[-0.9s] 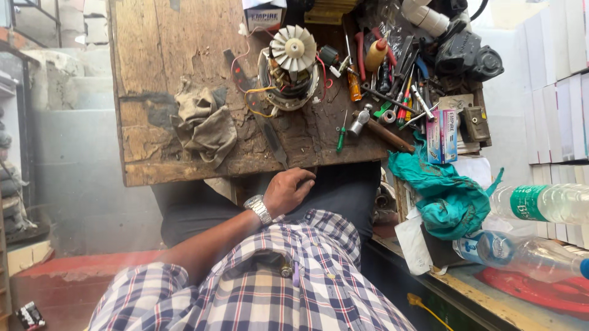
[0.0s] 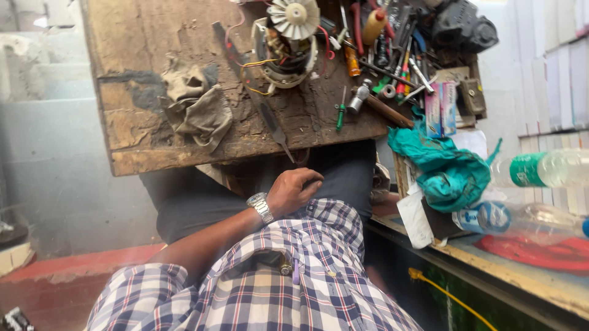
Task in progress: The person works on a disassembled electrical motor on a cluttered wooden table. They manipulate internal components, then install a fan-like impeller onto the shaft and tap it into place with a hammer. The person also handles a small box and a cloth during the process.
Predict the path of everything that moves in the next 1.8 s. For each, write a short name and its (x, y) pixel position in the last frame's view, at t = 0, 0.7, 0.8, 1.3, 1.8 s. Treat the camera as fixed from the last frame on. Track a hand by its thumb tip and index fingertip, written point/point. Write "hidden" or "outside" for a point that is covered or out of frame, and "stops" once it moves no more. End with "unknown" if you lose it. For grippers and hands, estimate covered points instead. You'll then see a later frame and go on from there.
soldering iron with black cord: hidden (379, 188) (363, 161) (315, 112) (329, 128)
left hand: (320, 185)/(321, 180) (387, 148)/(389, 161) (364, 133)/(370, 136) (323, 131)/(338, 127) (332, 163)/(347, 150)
right hand: (358, 257)/(360, 265) (376, 283)/(376, 274) (365, 281)/(365, 271) (327, 234)/(329, 212) (336, 179)/(332, 177)

